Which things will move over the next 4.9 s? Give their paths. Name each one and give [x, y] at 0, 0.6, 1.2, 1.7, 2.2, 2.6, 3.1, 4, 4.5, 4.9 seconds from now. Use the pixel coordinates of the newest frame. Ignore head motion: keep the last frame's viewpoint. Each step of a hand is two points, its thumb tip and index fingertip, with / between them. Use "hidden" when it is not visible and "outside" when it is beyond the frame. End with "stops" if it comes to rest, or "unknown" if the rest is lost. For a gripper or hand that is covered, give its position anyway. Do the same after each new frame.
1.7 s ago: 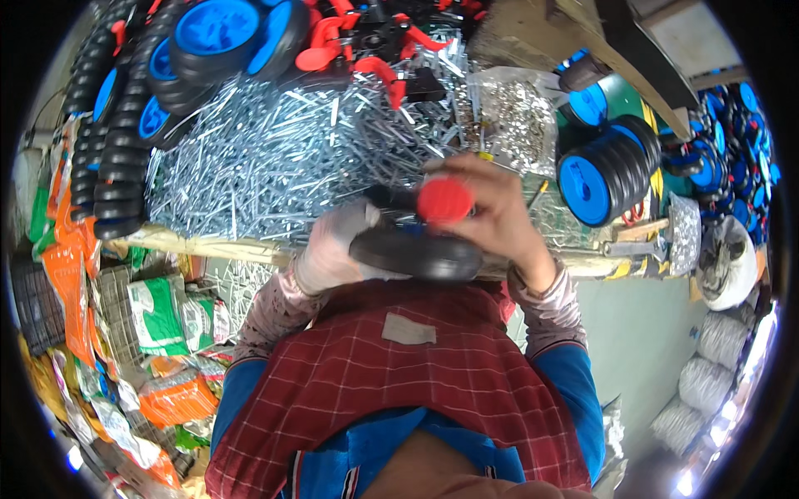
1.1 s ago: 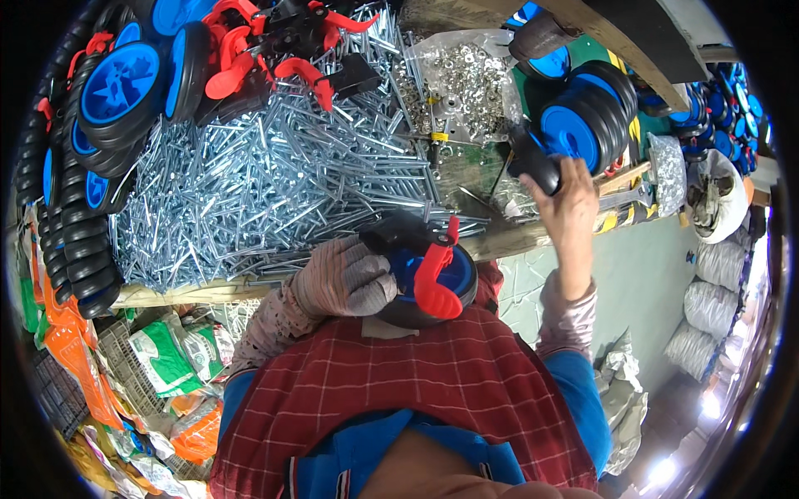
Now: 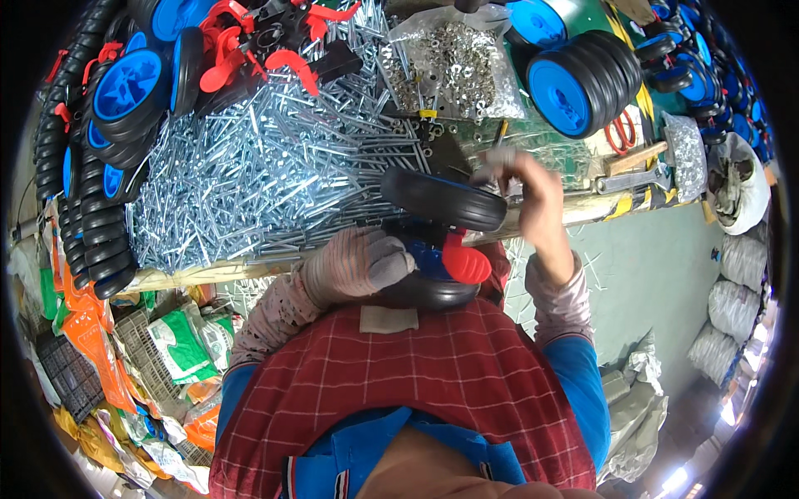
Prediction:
black wheel with blue hub: [422, 282] [418, 262] [413, 260] [412, 261] [438, 94] [443, 90] hidden hidden hidden hidden
black caster bracket with red brake: [447, 247] [435, 234] [433, 228] [433, 227] hidden hidden hidden hidden hidden hidden
black wheel with blue hub: [443, 200] [426, 172] [421, 170] [418, 171] [453, 51] [457, 48] hidden hidden hidden hidden
black wheel with blue hub: [129, 87] [129, 87] [129, 87] [129, 87] [129, 87] [129, 87] [128, 94] [306, 164] [329, 179] [337, 208]
silver axle bolt: hidden hidden hidden hidden hidden hidden hidden [437, 91] [354, 160] [347, 218]
left hand: [396, 273]/[407, 260] [386, 263]/[395, 251] [383, 262]/[396, 248] [385, 259]/[393, 246] [430, 42]/[422, 36] [433, 26]/[419, 35] [170, 125]/[150, 90] [260, 192]/[263, 155] [280, 183]/[309, 148] [313, 218]/[309, 177]
right hand: [481, 191]/[485, 158] [471, 100]/[477, 93] [455, 88]/[454, 76] [464, 100]/[469, 87] [468, 82]/[457, 80] [474, 73]/[460, 73] [738, 126]/[725, 86] [425, 116]/[417, 103] [353, 177]/[343, 161] [359, 80]/[335, 45]

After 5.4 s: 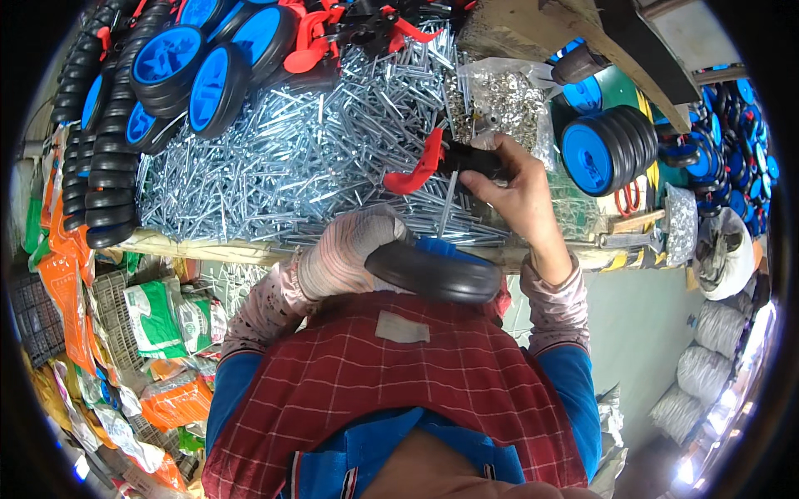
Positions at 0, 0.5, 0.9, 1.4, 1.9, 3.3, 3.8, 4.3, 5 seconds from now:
black wheel with blue hub: [433, 268] [444, 266] [451, 284] [443, 305] [465, 309] [452, 273] [451, 269] [449, 270] [498, 141]
black caster bracket with red brake: [447, 158] [455, 220] [457, 237] [451, 261] [477, 267] [454, 234] [455, 232] [453, 233] [465, 166]
black wheel with blue hub: hidden hidden [599, 156] [556, 190] [551, 198] [466, 207] [464, 202] [463, 205] [509, 118]
black wheel with blue hub: [589, 157] [589, 157] [585, 159] [533, 192] stops
silver axle bolt: [447, 206] [460, 200] [464, 215] [457, 240] [485, 247] hidden hidden hidden [513, 119]
left hand: [406, 248]/[399, 256] [406, 259]/[405, 252] [410, 276]/[424, 270] [407, 293]/[416, 289] [432, 304]/[444, 296] [410, 281]/[426, 263] [416, 274]/[428, 260] [414, 275]/[427, 260] [518, 115]/[502, 86]
right hand: [466, 179]/[474, 151] [500, 235]/[503, 193] [590, 179]/[616, 166] [569, 211]/[581, 212] [574, 198]/[586, 184] [520, 129]/[529, 129] [505, 135]/[510, 126] [499, 139]/[506, 125] [520, 133]/[520, 114]

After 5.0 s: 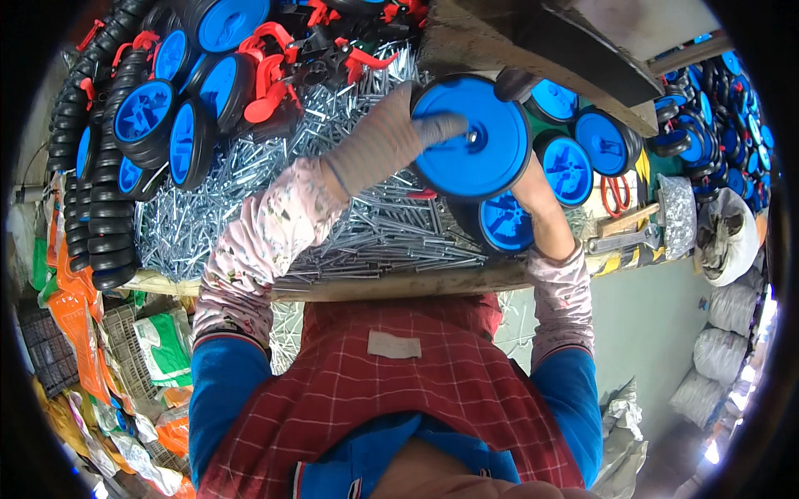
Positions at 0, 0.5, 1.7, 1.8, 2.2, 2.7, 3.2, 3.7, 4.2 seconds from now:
black wheel with blue hub: [502, 220] [502, 220] [502, 220] [502, 220] [502, 220] [502, 220] [502, 220] [507, 214] [460, 221]
black wheel with blue hub: [190, 143] [190, 143] [250, 208] [272, 210] [315, 210] [358, 254] [385, 289] [425, 312] [430, 310]
black caster bracket with red brake: [351, 64] [351, 64] [351, 64] [351, 64] [351, 64] [391, 81] [412, 222] [450, 278] [454, 276]
silver axle bolt: hidden hidden hidden [338, 164] [356, 189] [378, 220] [400, 250] [425, 252] [449, 254]
left hand: [469, 136]/[455, 105] [455, 128]/[454, 107] [223, 233]/[219, 196] [255, 237]/[244, 196] [287, 237]/[273, 194] [361, 282]/[336, 246] [368, 295]/[362, 271] [398, 311]/[404, 302] [420, 316]/[439, 279]
right hand: [486, 148]/[486, 127] [487, 141]/[476, 141] [368, 146]/[370, 143] [362, 174]/[357, 164] [306, 252]/[264, 199] [383, 82]/[400, 79] [434, 250]/[427, 217] [532, 207]/[544, 213] [483, 235]/[502, 211]

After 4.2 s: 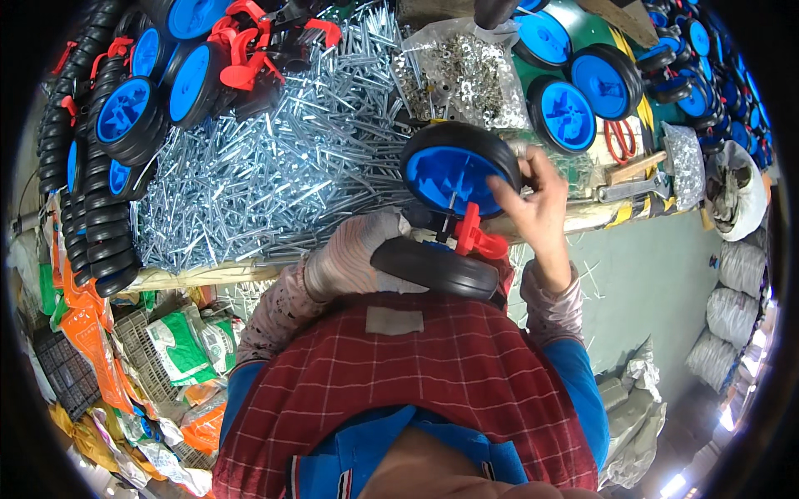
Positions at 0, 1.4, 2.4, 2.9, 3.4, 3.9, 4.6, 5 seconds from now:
black wheel with blue hub: [459, 170] [451, 121] hidden hidden hidden hidden hidden hidden
black wheel with blue hub: [436, 267] [439, 106] hidden hidden hidden hidden hidden hidden
black wheel with blue hub: [196, 84] [196, 84] [196, 84] [204, 74] [291, 150] [312, 183] [378, 239] [408, 253]
black caster bracket with red brake: [307, 40] [307, 40] [307, 40] [307, 40] [307, 40] [305, 46] [358, 119] [373, 159]
silver axle bolt: [451, 206] [455, 125] hidden hidden hidden hidden hidden hidden
silver axle bolt: hidden hidden hidden hidden [325, 137] [346, 153] [372, 173] [406, 212]
left hand: [426, 275]/[443, 235] [437, 123]/[418, 89] [207, 111]/[190, 95] [171, 90]/[179, 77] [255, 178]/[248, 141] [307, 216]/[259, 179] [343, 240]/[341, 225] [377, 258]/[382, 248]
right hand: [486, 184]/[504, 157] [475, 115]/[475, 96] [745, 132]/[733, 106] [389, 90]/[392, 79] [365, 139]/[358, 123] [314, 66]/[309, 43] [401, 134]/[389, 100] [401, 202]/[384, 161]

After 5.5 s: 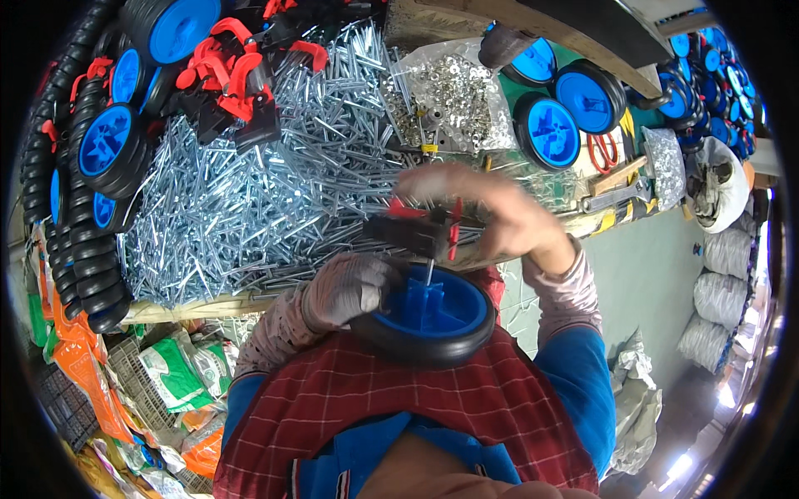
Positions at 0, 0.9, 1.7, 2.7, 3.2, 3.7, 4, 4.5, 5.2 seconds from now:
black wheel with blue hub: [424, 314] [455, 311] [435, 297] [425, 286] [429, 283] [440, 126] [443, 126] hidden hidden
black caster bracket with red brake: [422, 227] [460, 264] [437, 255] [426, 246] [428, 238] [471, 161] [471, 161] hidden hidden
black wheel with blue hub: [548, 131] [548, 139] [441, 218] [433, 212] [433, 202] [460, 91] [459, 90] hidden hidden
black wheel with blue hub: [587, 99] [587, 99] [587, 99] [587, 99] [587, 99] [587, 99] [587, 99] [587, 99] [415, 248]
silver axle bolt: [429, 271] [464, 243] hidden hidden hidden [463, 85] hidden hidden hidden
left hand: [386, 312]/[375, 303] [416, 310]/[427, 295] [399, 301]/[411, 277] [393, 288]/[400, 277] [406, 292]/[406, 265] [442, 69]/[423, 75] [437, 70]/[424, 74] [340, 221]/[336, 185] [382, 282]/[366, 233]
right hand: [458, 260]/[414, 189] [569, 146]/[582, 143] [491, 155]/[491, 150] [469, 138]/[474, 125] [461, 132]/[459, 119] [466, 109]/[461, 98] [466, 110]/[458, 102] [689, 109]/[681, 83] [415, 192]/[403, 174]

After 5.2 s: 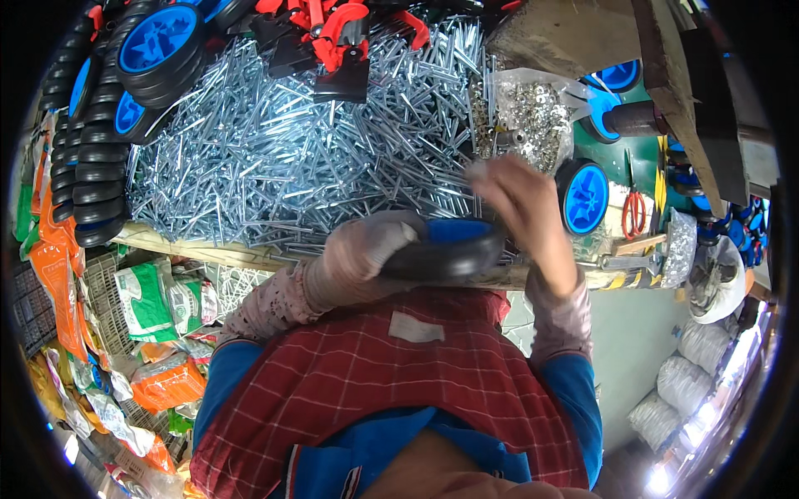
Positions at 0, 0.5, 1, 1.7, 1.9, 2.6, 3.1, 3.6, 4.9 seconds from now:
black wheel with blue hub: [442, 251] [364, 177] [399, 165] [393, 204] [401, 215] [433, 266] [449, 305] [453, 299] [488, 132]
black caster bracket with red brake: [341, 56] [341, 56] [341, 56] [345, 61] [388, 66] [432, 212] [472, 261] [476, 256] hidden
black wheel with blue hub: [582, 197] [582, 197] [582, 197] [582, 197] [582, 197] [582, 197] [566, 196] [524, 225] [508, 187]
silver axle bolt: hidden hidden [443, 173] [341, 171] [364, 183] [447, 225] [494, 250] [498, 246] [506, 198]
left hand: [419, 280]/[424, 229] [304, 214]/[312, 167] [357, 213]/[344, 166] [359, 249]/[323, 197] [377, 257]/[348, 215] [411, 281]/[421, 280] [431, 301]/[444, 293] [442, 305]/[454, 281] [505, 213]/[502, 155]
right hand: [479, 203]/[473, 182] [466, 129]/[449, 116] [439, 180]/[433, 141] [358, 102]/[339, 65] [395, 85]/[399, 64] [454, 274]/[451, 218] [589, 196]/[598, 199] [530, 251]/[559, 221] [537, 167]/[540, 145]

